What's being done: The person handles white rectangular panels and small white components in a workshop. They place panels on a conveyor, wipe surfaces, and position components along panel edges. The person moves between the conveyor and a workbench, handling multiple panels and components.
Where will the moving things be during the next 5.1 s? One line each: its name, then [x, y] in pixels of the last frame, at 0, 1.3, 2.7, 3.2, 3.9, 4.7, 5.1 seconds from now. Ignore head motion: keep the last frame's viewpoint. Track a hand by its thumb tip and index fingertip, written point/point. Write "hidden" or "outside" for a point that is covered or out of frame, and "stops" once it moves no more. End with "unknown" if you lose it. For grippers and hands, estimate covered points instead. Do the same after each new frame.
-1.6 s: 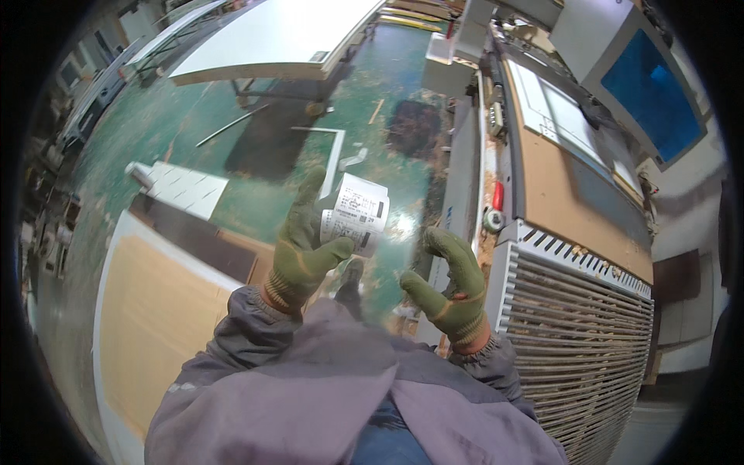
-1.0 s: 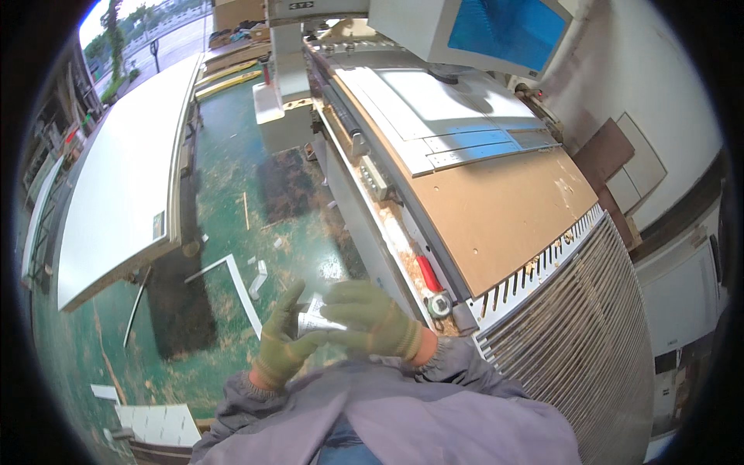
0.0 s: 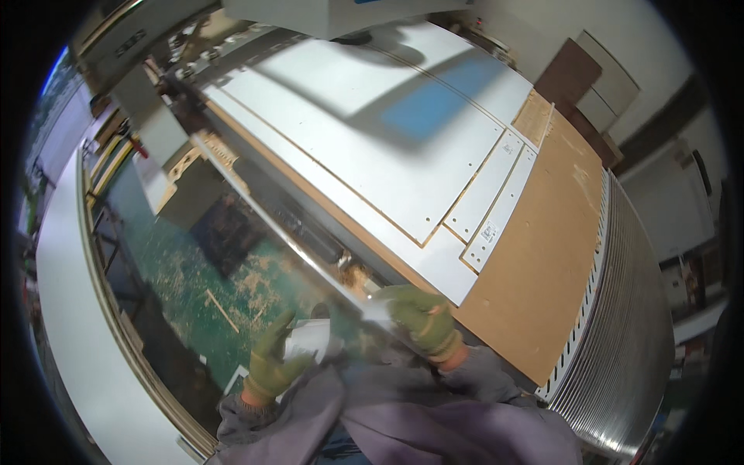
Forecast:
strip of printed labels: [306, 341] [265, 241] [296, 173] [170, 173] [115, 151] [135, 148] [144, 167]
small white label sticker: [377, 312] [403, 127] stops
left hand: [313, 361]/[289, 311] [257, 249]/[256, 217] [294, 188]/[282, 137] [170, 181]/[176, 162] [116, 154]/[116, 158] [133, 149]/[136, 146] [141, 168]/[143, 168]
right hand: [390, 309]/[381, 297] [356, 169]/[386, 154] [323, 201]/[349, 154] [176, 183]/[174, 164] [120, 148]/[119, 137] [178, 135]/[180, 138] [214, 145]/[219, 148]

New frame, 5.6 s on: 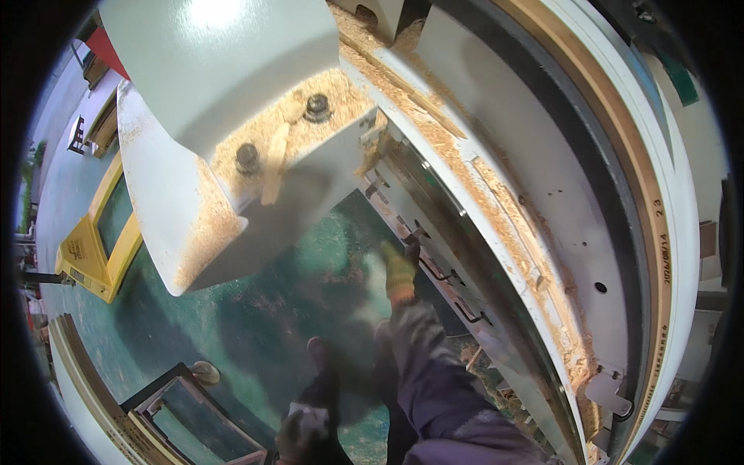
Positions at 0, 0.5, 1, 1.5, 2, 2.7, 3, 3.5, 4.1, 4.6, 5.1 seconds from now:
strip of printed labels: [307, 418] [293, 412] [334, 447] hidden hidden outside [651, 422] [654, 419] [652, 419] [648, 414] [631, 464]
small white label sticker: hidden hidden hidden hidden hidden outside [636, 454] [680, 368] [682, 359] [684, 352] [684, 352]
black valve lever: [412, 242] [375, 183] hidden hidden hidden hidden hidden hidden hidden hidden hidden
left hand: [314, 431]/[299, 413] [299, 421]/[286, 406] [332, 451]/[327, 423] unknown
right hand: [396, 240]/[404, 239] [355, 176]/[365, 177] [387, 370]/[395, 356] outside unknown

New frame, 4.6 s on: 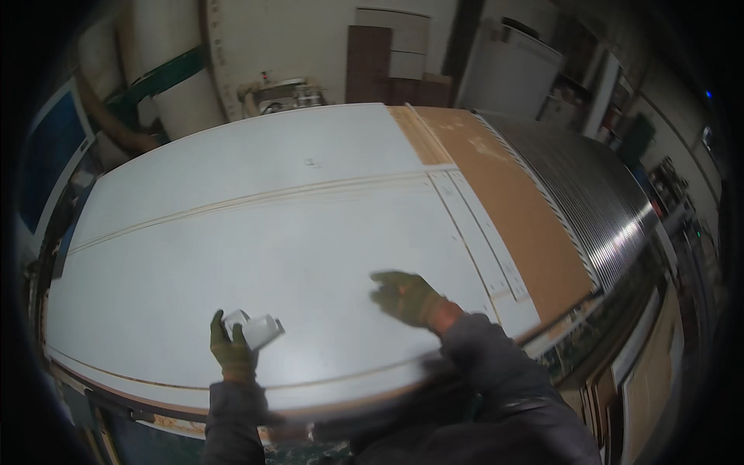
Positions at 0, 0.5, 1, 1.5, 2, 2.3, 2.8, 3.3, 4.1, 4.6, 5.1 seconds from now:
strip of printed labels: [250, 328] [376, 350] [529, 384] [564, 400] [564, 362] [534, 352] [506, 336] [505, 344] stops
piece of white backing paper: hidden hidden hidden [597, 414] [599, 371] [581, 369] hidden hidden hidden hidden hidden
narrow white drilled panel: [492, 230] [492, 230] [492, 230] [492, 230] [492, 230] [492, 230] [492, 230] [492, 230] [491, 229] [427, 290] [428, 290]
left hand: [235, 328]/[220, 312] [370, 375]/[355, 344] [559, 407]/[547, 369] [596, 407]/[615, 371] [589, 362]/[586, 354] [557, 360]/[552, 350] [534, 340]/[508, 338] [524, 340]/[516, 332] [494, 315]/[483, 299] [451, 310]/[446, 307] [449, 310]/[443, 307]
right hand: [375, 300]/[375, 280] [486, 435]/[495, 413] [566, 410]/[572, 385] [597, 390]/[586, 378] [600, 345]/[596, 348] [588, 356]/[586, 359] [574, 380]/[574, 379] [532, 300]/[533, 274] [496, 268]/[502, 268] [460, 279]/[481, 252] [472, 252]/[480, 249]

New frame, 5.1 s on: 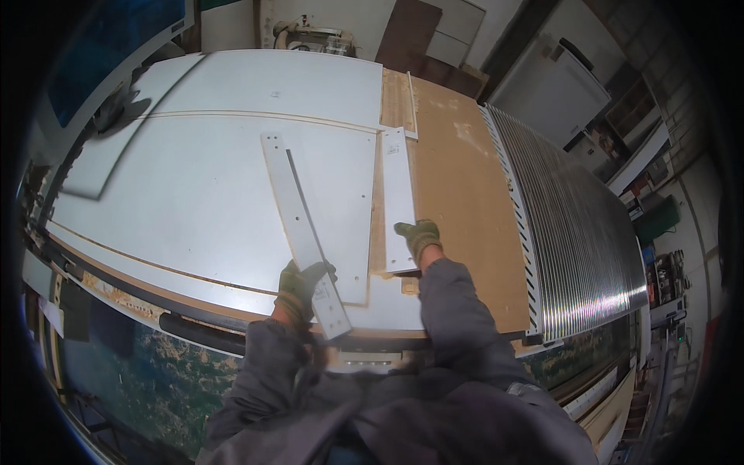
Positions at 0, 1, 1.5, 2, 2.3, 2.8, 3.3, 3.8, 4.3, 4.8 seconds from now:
narrow white drilled panel: [301, 232] [418, 264] [417, 285] [274, 235] [232, 220] [189, 232] stops
narrow white drilled panel: [399, 200] [449, 254] [512, 282] [499, 296] [480, 292] [431, 285] [348, 343] [396, 357] [434, 345] [477, 359]
red utility knife: [481, 346] [481, 346] [481, 346] [481, 346] [481, 346] [481, 346] [481, 346] [406, 319] [464, 361] [492, 386]
left hand: [324, 266]/[324, 263] [416, 286]/[409, 278] [403, 299]/[404, 298] [296, 226]/[297, 233] [268, 211]/[268, 227] [348, 308]/[335, 276] [341, 381]/[335, 352] [367, 373]/[384, 382] [418, 373]/[415, 369] [444, 401]/[456, 386]
right hand: [395, 228]/[410, 230] [464, 320]/[470, 306] [507, 338]/[506, 326] [500, 355]/[500, 352] [484, 365]/[486, 360] [453, 386]/[456, 361] [434, 397]/[434, 384] [433, 329]/[432, 325] [489, 389]/[487, 362] [534, 418]/[551, 391]

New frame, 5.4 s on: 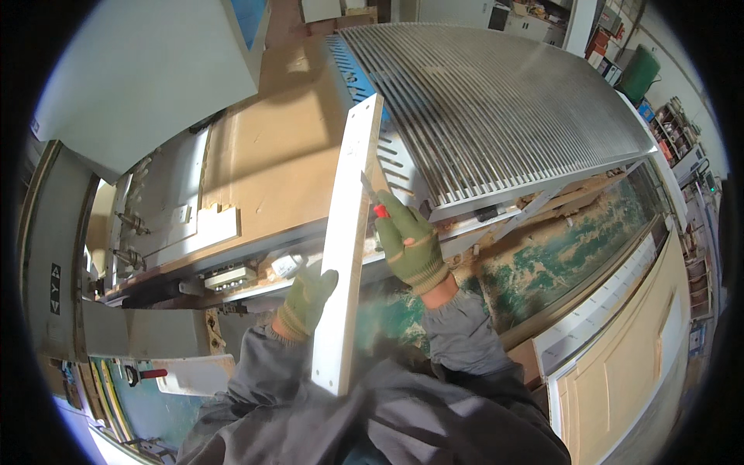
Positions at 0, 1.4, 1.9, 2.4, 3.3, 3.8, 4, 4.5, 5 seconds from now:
narrow white drilled panel: [345, 242] [335, 222] [355, 175] [354, 186] [256, 190] [268, 222] [272, 228] [284, 229] [291, 229]
red utility knife: [380, 210] [376, 228] [426, 199] [450, 193] [407, 279] [300, 283] [287, 283] [287, 222] [293, 191]
left hand: [333, 283]/[336, 280] [333, 255]/[340, 239] [328, 249]/[323, 217] [306, 259]/[289, 228] [243, 193]/[270, 186] [254, 209]/[273, 214] [255, 211]/[274, 224] [290, 233]/[282, 208] [295, 233]/[289, 214]
right hand: [380, 222]/[383, 193] [385, 239]/[385, 205] [424, 181]/[425, 177] [480, 159]/[472, 147] [381, 294]/[400, 262] [331, 298]/[316, 267] [319, 297]/[305, 275] [310, 234]/[300, 214] [307, 198]/[303, 181]

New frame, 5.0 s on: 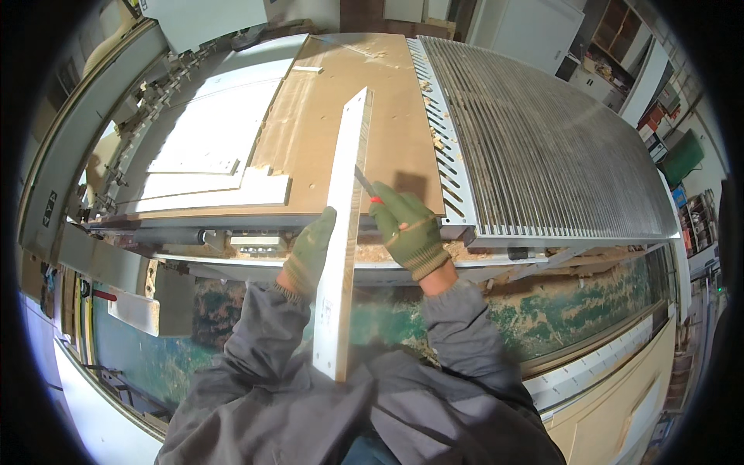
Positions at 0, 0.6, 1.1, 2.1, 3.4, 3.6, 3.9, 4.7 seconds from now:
narrow white drilled panel: [342, 232] [358, 234] [343, 186] [375, 175] [412, 213] [388, 207] [358, 148] [335, 138]
red utility knife: [375, 200] [402, 138] [429, 248] [446, 248] [491, 261] [462, 252] [427, 190] [377, 134]
left hand: [344, 239]/[344, 215] [358, 253]/[356, 234] [356, 176]/[378, 175] [364, 160]/[382, 156] [380, 203]/[406, 201] [366, 197]/[397, 194] [347, 156]/[350, 148] [384, 203]/[363, 193]
right hand: [376, 207]/[378, 186] [400, 143]/[405, 130] [419, 235]/[416, 233] [424, 270]/[430, 242] [490, 262]/[471, 258] [466, 270]/[447, 255] [423, 206]/[411, 184] [377, 142]/[379, 132]

